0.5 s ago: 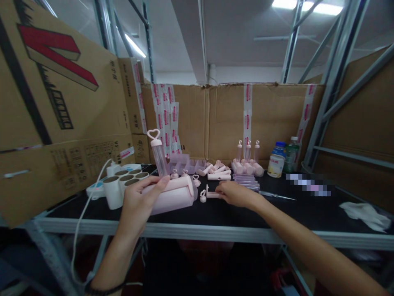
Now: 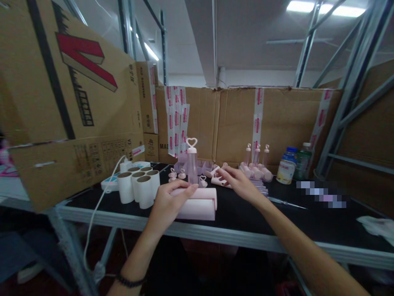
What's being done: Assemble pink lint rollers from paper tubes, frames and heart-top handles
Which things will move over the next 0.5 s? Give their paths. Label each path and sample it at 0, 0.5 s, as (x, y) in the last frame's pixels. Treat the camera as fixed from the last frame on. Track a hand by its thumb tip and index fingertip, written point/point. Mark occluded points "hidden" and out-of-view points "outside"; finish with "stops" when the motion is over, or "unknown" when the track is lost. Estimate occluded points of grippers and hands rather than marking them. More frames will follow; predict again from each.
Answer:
pink lint roller with heart-top handle: (195, 201) (234, 212)
pink plastic roller spindle: (220, 181) (229, 178)
left hand: (197, 186)/(195, 192) (229, 202)/(224, 194)
right hand: (219, 172)/(214, 175) (237, 184)/(231, 192)

